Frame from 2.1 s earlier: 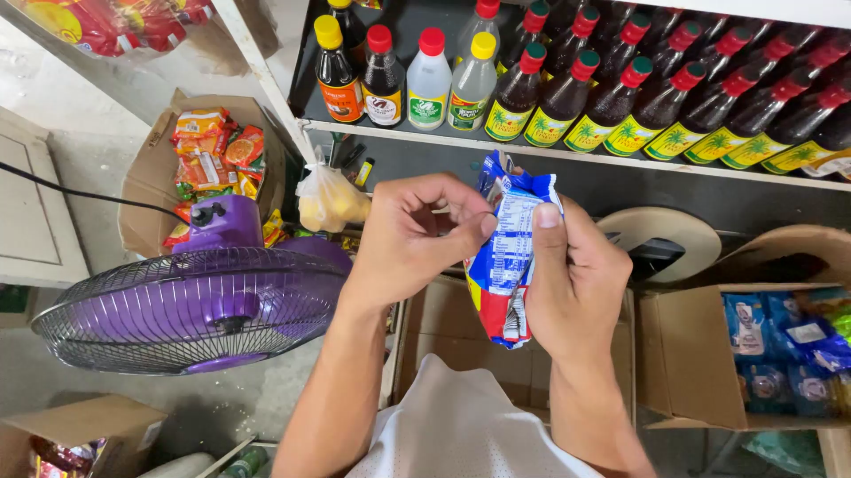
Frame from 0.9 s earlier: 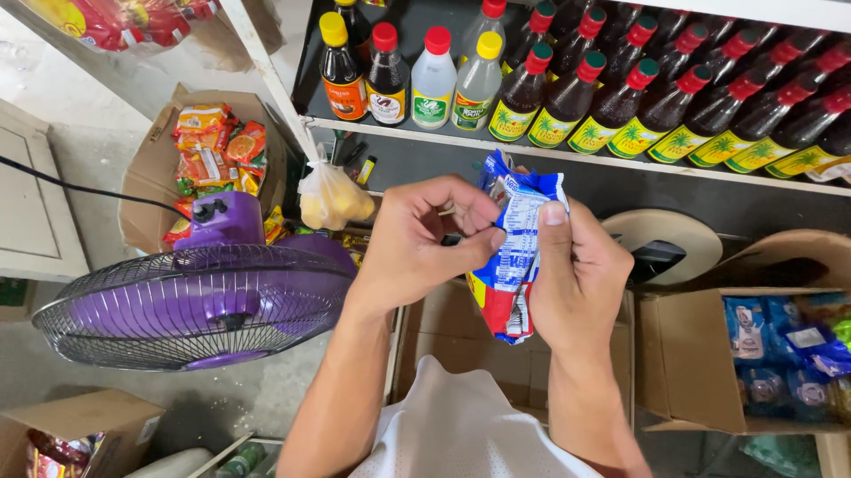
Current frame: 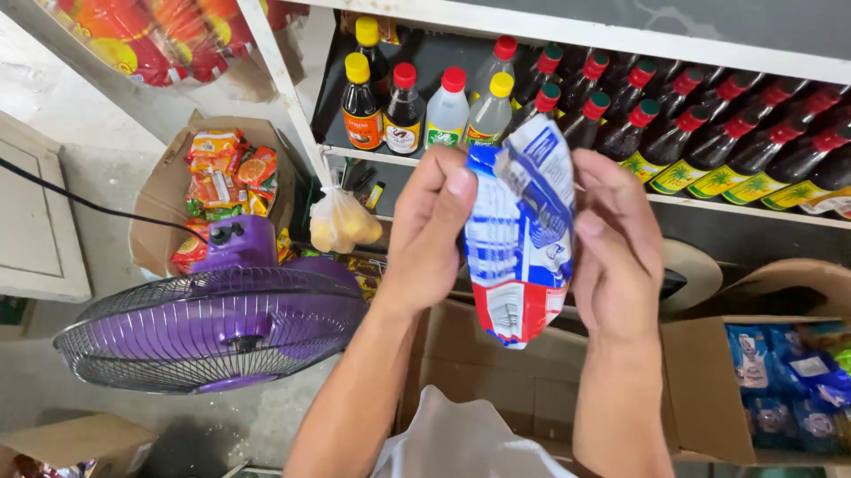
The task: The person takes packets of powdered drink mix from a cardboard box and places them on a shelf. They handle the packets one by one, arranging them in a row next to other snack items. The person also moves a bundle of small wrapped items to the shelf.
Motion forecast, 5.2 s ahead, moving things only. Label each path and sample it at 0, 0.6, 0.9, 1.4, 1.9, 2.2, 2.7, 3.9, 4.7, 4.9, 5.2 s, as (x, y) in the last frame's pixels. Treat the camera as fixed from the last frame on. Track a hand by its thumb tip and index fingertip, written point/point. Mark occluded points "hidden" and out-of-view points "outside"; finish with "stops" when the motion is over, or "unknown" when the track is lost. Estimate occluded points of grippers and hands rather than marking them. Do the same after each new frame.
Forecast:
dark blue Bear Brand Adult Plus packet: (519, 236) outside outside outside outside outside outside outside hidden hidden hidden
left hand: (466, 174)/(475, 187) outside outside outside outside outside outside (587, 34)/outside outside (840, 432)/(845, 388) (789, 392)/(780, 351)
right hand: (592, 210)/(577, 161) outside outside outside outside outside outside (577, 25)/outside (850, 318)/(747, 269) outside/(791, 363) outside

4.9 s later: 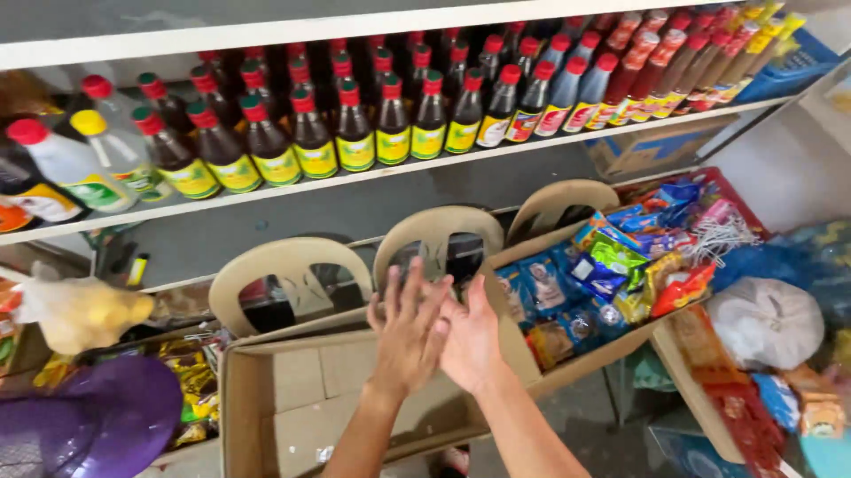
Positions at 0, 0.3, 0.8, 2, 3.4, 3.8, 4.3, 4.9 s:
light blue Bear Brand milk packet: (513, 291) (513, 291) (513, 291) (519, 272) (554, 221) (610, 228) (619, 265) (363, 346)
left hand: (445, 319)/(445, 280) (472, 300)/(451, 269) (557, 269)/(551, 264) (532, 286)/(527, 292) (574, 264)/(553, 234) (596, 240)/(582, 247) (592, 259)/(587, 273) (345, 342)/(345, 359)
right hand: (484, 276)/(412, 279) (573, 265)/(535, 274) (573, 279)/(559, 285) (548, 295)/(542, 284) (558, 232)/(566, 226) (625, 225)/(628, 224) (630, 247)/(624, 260) (413, 331)/(411, 329)

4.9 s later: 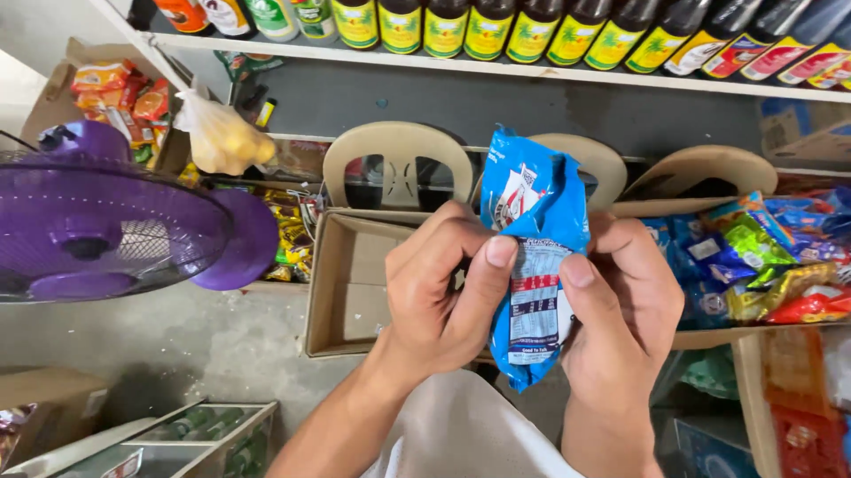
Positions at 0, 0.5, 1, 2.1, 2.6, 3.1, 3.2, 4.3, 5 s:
light blue Bear Brand milk packet: (532, 255) (416, 233) (468, 177) (425, 129) (171, 70) (55, 49) (54, 47) (183, 65) (144, 54)
left hand: (508, 243)/(494, 262) (385, 200)/(376, 227) (439, 135)/(430, 169) (394, 99)/(395, 125) (121, 45)/(138, 70) (4, 30)/(29, 57) (0, 28)/(28, 54) (129, 46)/(149, 72) (83, 33)/(107, 61)
right hand: (578, 261)/(569, 259) (453, 215)/(459, 240) (499, 157)/(504, 169) (436, 160)/(458, 126) (191, 123)/(208, 78) (67, 121)/(93, 68) (71, 122)/(93, 65) (187, 148)/(238, 78) (168, 119)/(192, 66)

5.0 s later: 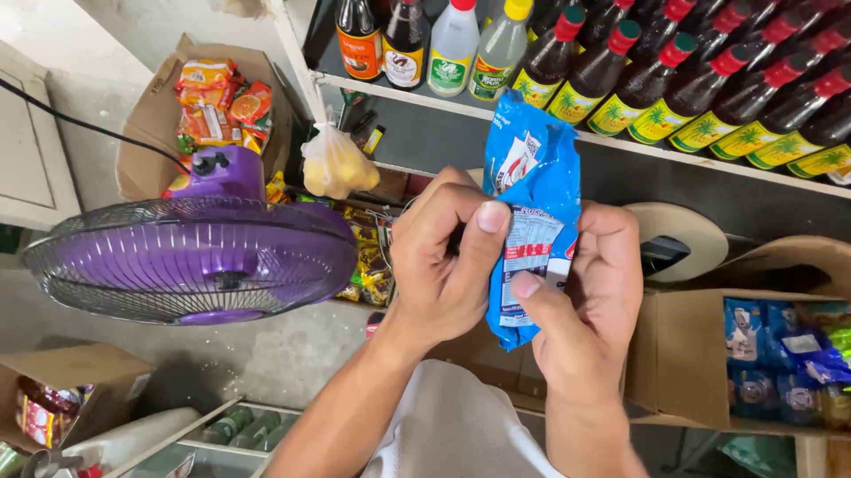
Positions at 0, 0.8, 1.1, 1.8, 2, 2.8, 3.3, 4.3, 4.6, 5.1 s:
light blue Bear Brand milk packet: (532, 220) (467, 198) (467, 204) (474, 208) (479, 212) (495, 206) (494, 202) (501, 181) (497, 188) (517, 122)
left hand: (503, 208)/(493, 222) (434, 178)/(424, 220) (437, 178)/(422, 216) (443, 227)/(437, 224) (442, 238)/(439, 236) (447, 262)/(449, 236) (439, 267)/(451, 232) (454, 214)/(462, 196) (453, 210)/(462, 190) (456, 109)/(483, 100)
right hand: (524, 278)/(561, 230) (458, 230)/(490, 206) (464, 224)/(491, 199) (485, 230)/(494, 217) (490, 240)/(501, 227) (499, 259)/(517, 220) (501, 262)/(520, 222) (514, 235)/(534, 195) (521, 236)/(529, 202) (533, 170)/(560, 111)

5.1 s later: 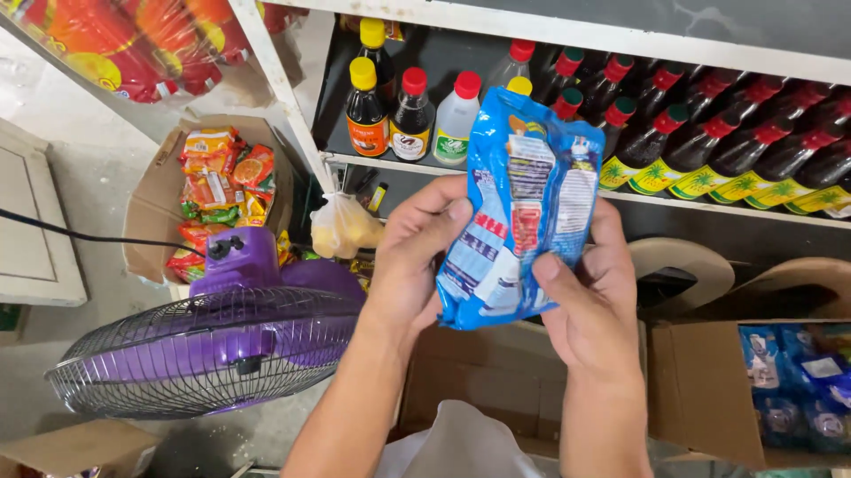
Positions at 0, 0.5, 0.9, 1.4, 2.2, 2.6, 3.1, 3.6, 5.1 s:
light blue Bear Brand milk packet: (521, 210) (483, 174) (565, 160) (612, 45) outside outside outside outside outside
left hand: (461, 204)/(485, 190) (497, 187)/(461, 190) (519, 196)/(447, 124) (537, 68)/(513, 23) outside outside outside outside outside
right hand: (543, 257)/(560, 192) (481, 291)/(512, 196) (571, 256)/(575, 168) (620, 138)/(678, 62) outside outside outside outside (831, 249)/(743, 184)

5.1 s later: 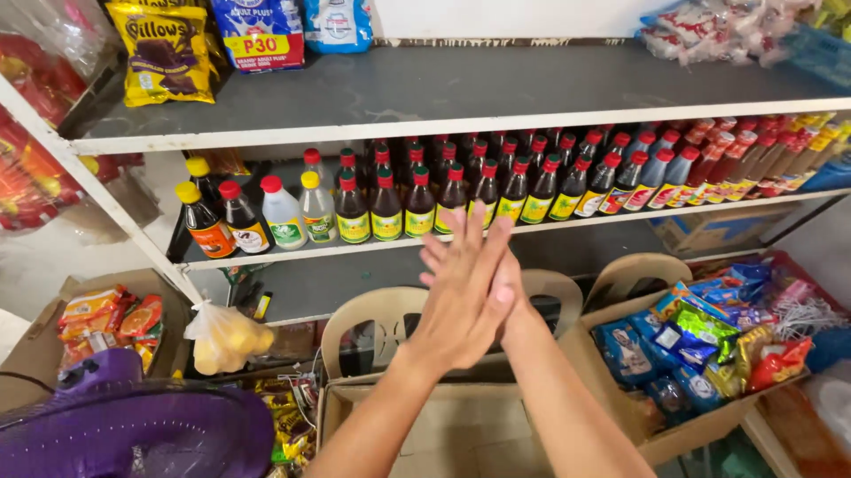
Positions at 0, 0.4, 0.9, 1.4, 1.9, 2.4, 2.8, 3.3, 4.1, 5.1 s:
light blue Bear Brand milk packet: (624, 351) (624, 351) (624, 351) (624, 351) (624, 351) (624, 351) (627, 343) (633, 343) (678, 313) (605, 341)
left hand: (495, 281)/(483, 214) (492, 324)/(463, 296) (522, 334)/(492, 321) (645, 340)/(641, 306) (632, 335)/(634, 325) (624, 352)/(626, 358) (625, 360)/(611, 358) (648, 360)/(629, 357) (688, 316)/(647, 300) (607, 338)/(578, 318)
right hand: (490, 224)/(452, 207) (604, 313)/(539, 309) (654, 327)/(597, 336) (669, 314)/(609, 316) (680, 307)/(656, 315) (677, 329)/(666, 329) (652, 352)/(643, 351) (664, 362)/(644, 352) (697, 311)/(675, 302) (622, 328)/(600, 334)

